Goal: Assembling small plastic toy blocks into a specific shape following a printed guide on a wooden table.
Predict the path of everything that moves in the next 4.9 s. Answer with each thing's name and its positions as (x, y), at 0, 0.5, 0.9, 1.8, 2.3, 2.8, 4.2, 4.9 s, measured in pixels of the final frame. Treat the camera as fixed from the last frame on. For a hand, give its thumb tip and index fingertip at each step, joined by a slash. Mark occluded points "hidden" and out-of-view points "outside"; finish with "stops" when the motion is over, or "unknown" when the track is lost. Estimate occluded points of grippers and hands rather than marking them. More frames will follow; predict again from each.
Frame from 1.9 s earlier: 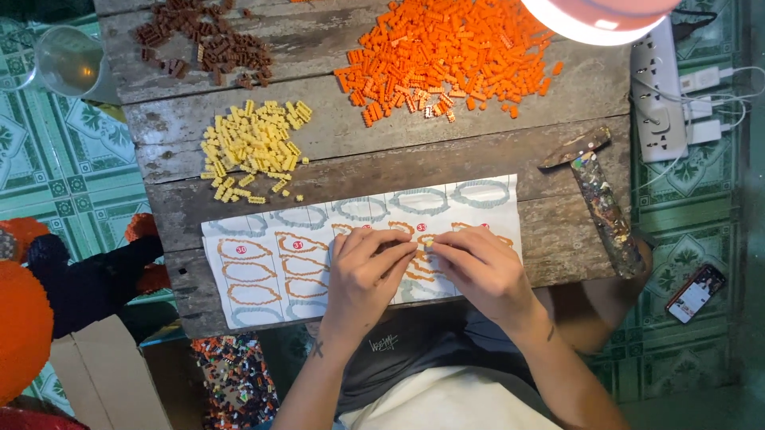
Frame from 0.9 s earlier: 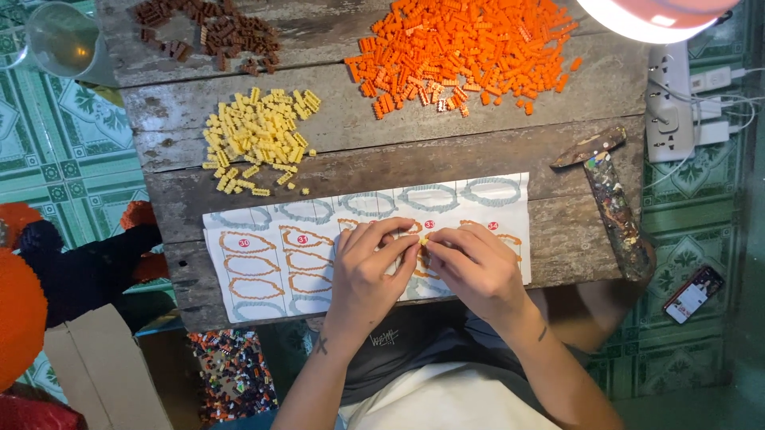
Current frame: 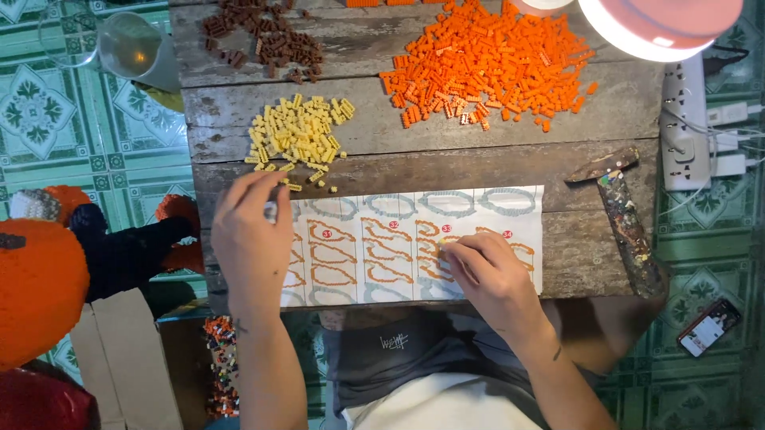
small yellow block: hidden hidden (263, 169) (456, 288) hidden hidden hidden hidden
left hand: (282, 188)/(285, 178) (273, 189)/(263, 171) (264, 175)/(261, 165) (448, 290)/(447, 284) (457, 277)/(459, 265) (449, 256)/(452, 252) (449, 257)/(452, 252) (442, 250)/(449, 246)
right hand: (448, 257)/(445, 246) (448, 258)/(445, 244) (449, 257)/(446, 245) (486, 301)/(485, 288) (495, 296)/(501, 288) (496, 262)/(487, 255) (462, 256)/(464, 253) (467, 263)/(463, 257)

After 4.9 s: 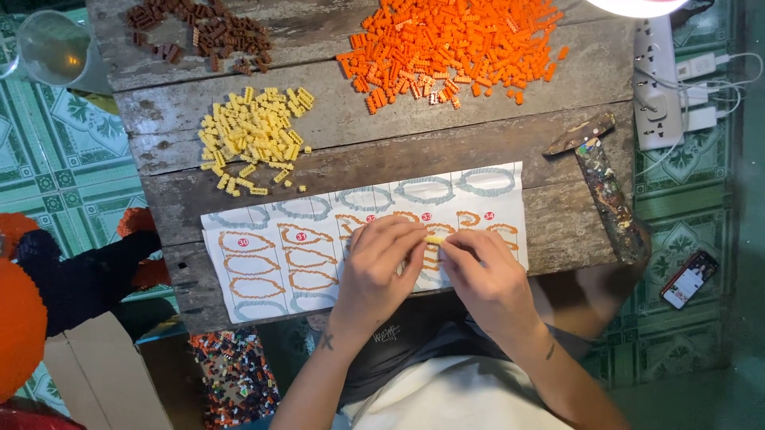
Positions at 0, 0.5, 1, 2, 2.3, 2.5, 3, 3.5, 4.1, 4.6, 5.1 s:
small yellow block: hidden hidden hidden hidden hidden hidden (435, 279) (473, 248) (475, 244) (465, 244) (442, 250)
left hand: (422, 241)/(428, 236) (373, 240)/(382, 243) (289, 217)/(299, 212) (267, 171)/(269, 168) (273, 166)/(270, 165) (275, 174)/(277, 171) (428, 288)/(427, 276) (292, 172)/(288, 168) (433, 224)/(432, 221) (424, 246)/(428, 242) (422, 248)/(428, 244)
right hand: (450, 250)/(444, 245) (447, 250)/(447, 238) (441, 261)/(441, 257) (435, 251)/(434, 244) (435, 253)/(434, 246) (447, 261)/(441, 257) (444, 290)/(442, 283) (480, 243)/(476, 246) (484, 247)/(474, 243) (467, 252)/(463, 250) (444, 259)/(441, 256)

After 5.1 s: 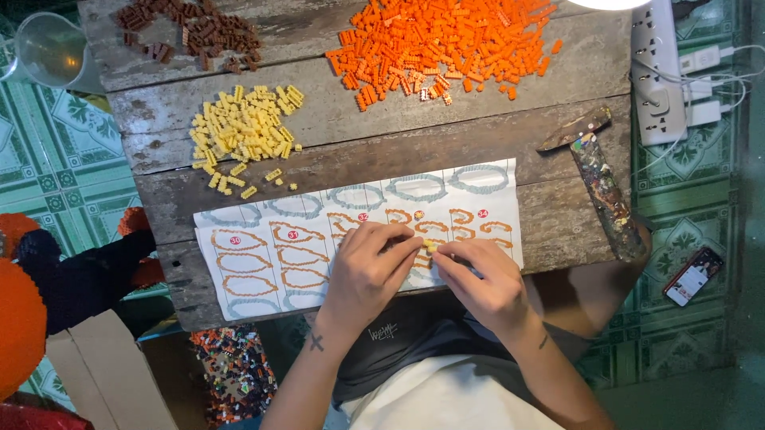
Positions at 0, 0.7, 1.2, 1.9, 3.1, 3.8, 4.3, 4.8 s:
yellow block assembly: (429, 245) (429, 245) (425, 245) (440, 236) (474, 209) (474, 210) (470, 210) (424, 197)
left hand: (414, 247)/(420, 242) (414, 248)/(420, 243) (411, 246)/(418, 242) (434, 241)/(429, 234) (469, 222)/(481, 206) (469, 222)/(481, 206) (461, 216)/(478, 202) (442, 210)/(456, 206)
right hand: (437, 258)/(433, 254) (431, 257)/(429, 253) (443, 236)/(440, 233) (487, 251)/(492, 245) (483, 213)/(491, 207) (483, 211)/(491, 208) (480, 215)/(488, 216) (483, 200)/(482, 194)

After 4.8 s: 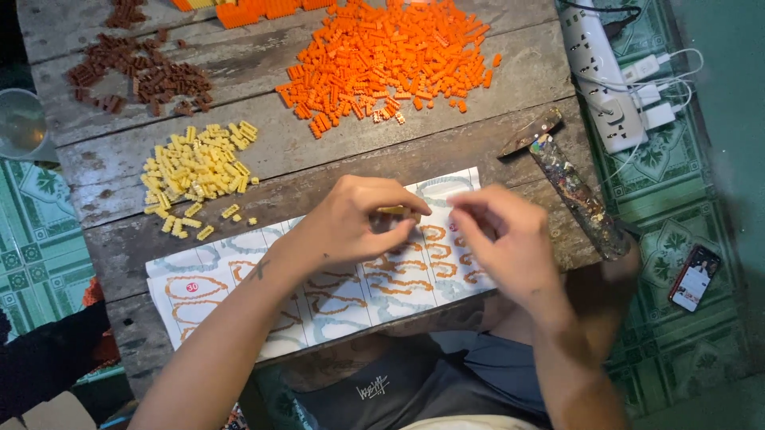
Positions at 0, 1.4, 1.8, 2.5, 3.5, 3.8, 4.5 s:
yellow block assembly: (392, 210) (435, 219) (440, 222) (437, 211) (404, 201) (414, 200) (431, 206)
small orange block: hidden (448, 226) (446, 226) (438, 215) (422, 199) (429, 199) (438, 204)
small orange block: hidden hidden hidden hidden hidden (457, 196) (440, 214)
left hand: (412, 221)/(426, 214) (427, 225)/(436, 212) (432, 227)/(441, 214) (434, 222)/(438, 209) (420, 202)/(419, 198) (423, 206)/(429, 198) (421, 211)/(435, 194)
right hand: (455, 207)/(452, 201) (444, 230)/(454, 227) (442, 229)/(449, 229) (439, 213)/(438, 219) (463, 120)/(453, 115) (462, 197)/(459, 191) (444, 218)/(449, 212)

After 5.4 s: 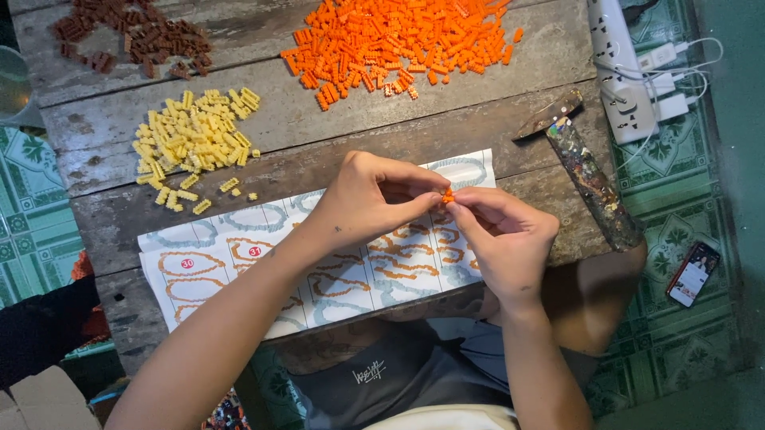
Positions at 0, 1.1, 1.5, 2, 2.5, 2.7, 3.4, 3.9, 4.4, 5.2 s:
yellow block assembly: (442, 192) (411, 205) (407, 201) (414, 193) (414, 191) (418, 194) (420, 190) stops
small orange block: (448, 191) (432, 204) (426, 210) (429, 202) (431, 195) stops
small orange block: hidden hidden hidden hidden (478, 209) (480, 211) (441, 207) (439, 202) stops
left hand: (435, 197)/(447, 183) (425, 208)/(435, 202) (423, 207)/(432, 201) (429, 202)/(432, 200) (428, 198)/(435, 191) (427, 200)/(436, 190) (426, 195)/(435, 183) (427, 198)/(436, 187) (428, 196)/(437, 186) (430, 203)/(435, 190)
right hand: (451, 204)/(457, 198) (471, 193)/(476, 191) (456, 116)/(456, 97) (434, 83)/(434, 84) (483, 215)/(480, 206) (482, 222)/(485, 210) (445, 216)/(450, 207) (443, 212)/(447, 205) (442, 211)/(445, 203) (436, 206)/(445, 201)

